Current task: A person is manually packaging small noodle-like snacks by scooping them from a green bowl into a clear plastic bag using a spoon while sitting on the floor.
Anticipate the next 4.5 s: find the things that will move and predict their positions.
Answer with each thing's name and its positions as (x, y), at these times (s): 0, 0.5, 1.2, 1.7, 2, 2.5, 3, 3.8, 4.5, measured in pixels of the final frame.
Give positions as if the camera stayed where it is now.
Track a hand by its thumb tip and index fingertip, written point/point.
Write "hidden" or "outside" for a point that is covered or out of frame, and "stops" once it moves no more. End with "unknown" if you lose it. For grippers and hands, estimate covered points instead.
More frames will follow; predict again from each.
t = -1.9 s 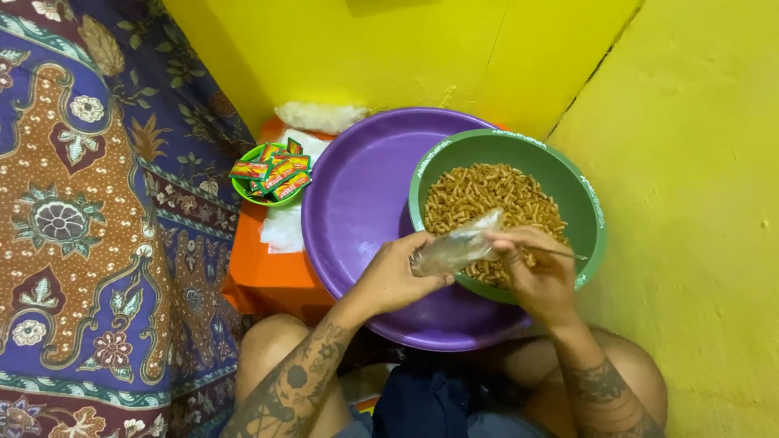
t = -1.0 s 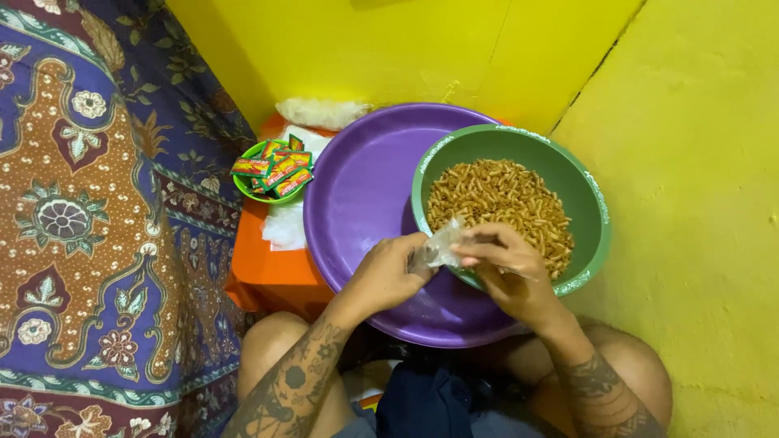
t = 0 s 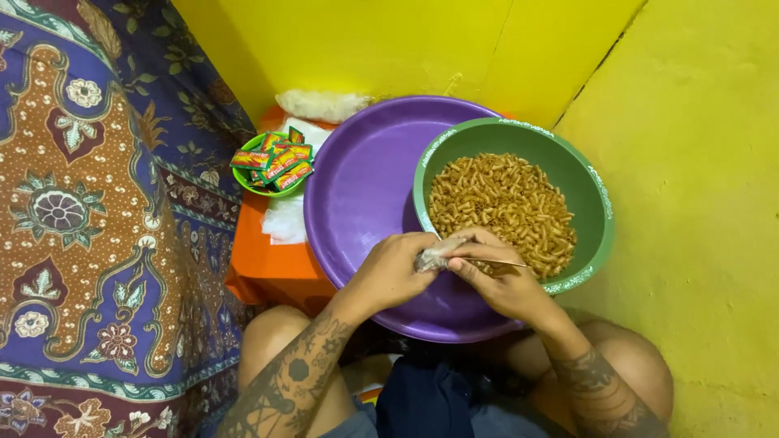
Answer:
clear plastic bag: (433, 257) (435, 258) (434, 254) (328, 170) (346, 175) (411, 223) (436, 243) (437, 247) (435, 235)
metal spoon: (475, 258) (474, 264) (481, 252) (539, 195) (518, 208) (549, 198) (523, 218) (491, 229) (477, 247)
left hand: (431, 274)/(433, 265) (428, 276)/(442, 251) (416, 269)/(430, 250) (344, 169)/(354, 178) (365, 183)/(362, 187) (406, 249)/(400, 233) (431, 265)/(426, 254) (451, 266)/(437, 251) (456, 244)/(470, 211)
right hand: (447, 264)/(440, 259) (440, 264)/(439, 262) (452, 254)/(450, 256) (540, 192)/(533, 190) (514, 205)/(507, 208) (554, 189)/(543, 188) (522, 209)/(508, 214) (472, 232)/(460, 236) (450, 247)/(446, 235)

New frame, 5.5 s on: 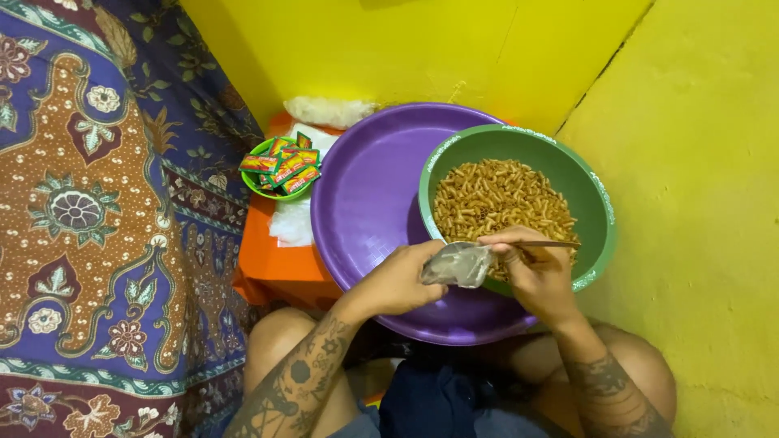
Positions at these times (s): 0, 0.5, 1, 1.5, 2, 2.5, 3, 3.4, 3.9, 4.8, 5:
clear plastic bag: (454, 264) (456, 266) (458, 245) (363, 180) (420, 213) (442, 247) (444, 241) (455, 243) (454, 244) (459, 256) (462, 252)
metal spoon: (514, 243) (518, 248) (550, 227) (528, 218) (572, 204) (517, 226) (493, 242) (522, 238) (513, 238) (503, 247) (527, 237)
left hand: (440, 296)/(445, 272) (454, 297)/(455, 272) (439, 267)/(439, 249) (392, 202)/(374, 193) (418, 238)/(410, 230) (426, 264)/(422, 244) (433, 262)/(432, 243) (438, 272)/(440, 250) (443, 270)/(446, 247) (456, 291)/(451, 259) (450, 283)/(451, 258)
right hand: (492, 247)/(483, 246) (494, 246)/(483, 244) (534, 224)/(520, 218) (518, 218)/(524, 236) (573, 197)/(562, 201) (512, 220)/(503, 229) (474, 238)/(457, 237) (498, 231)/(483, 227) (491, 238)/(482, 230) (478, 249)/(478, 253) (502, 238)/(495, 239)

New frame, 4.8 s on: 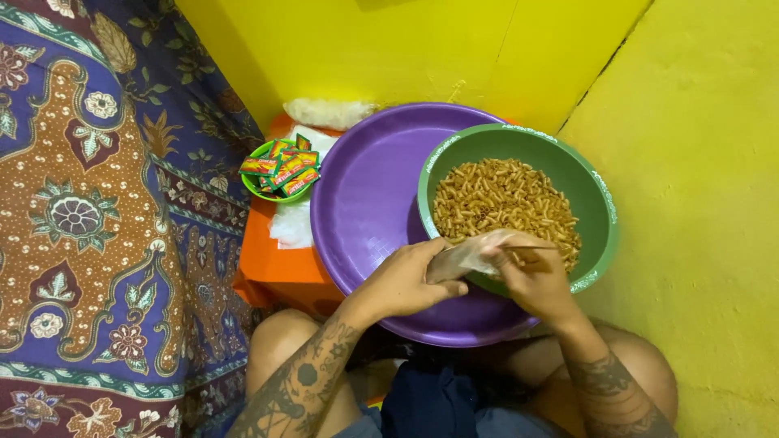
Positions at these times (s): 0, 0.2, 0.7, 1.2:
metal spoon: (504, 248) (528, 239) (523, 253) (500, 259)
left hand: (457, 293)/(452, 261) (451, 284)/(452, 260) (448, 281)/(451, 254) (443, 277)/(447, 257)
right hand: (479, 251)/(479, 255) (503, 240)/(496, 241) (489, 248)/(481, 243) (468, 263)/(465, 259)

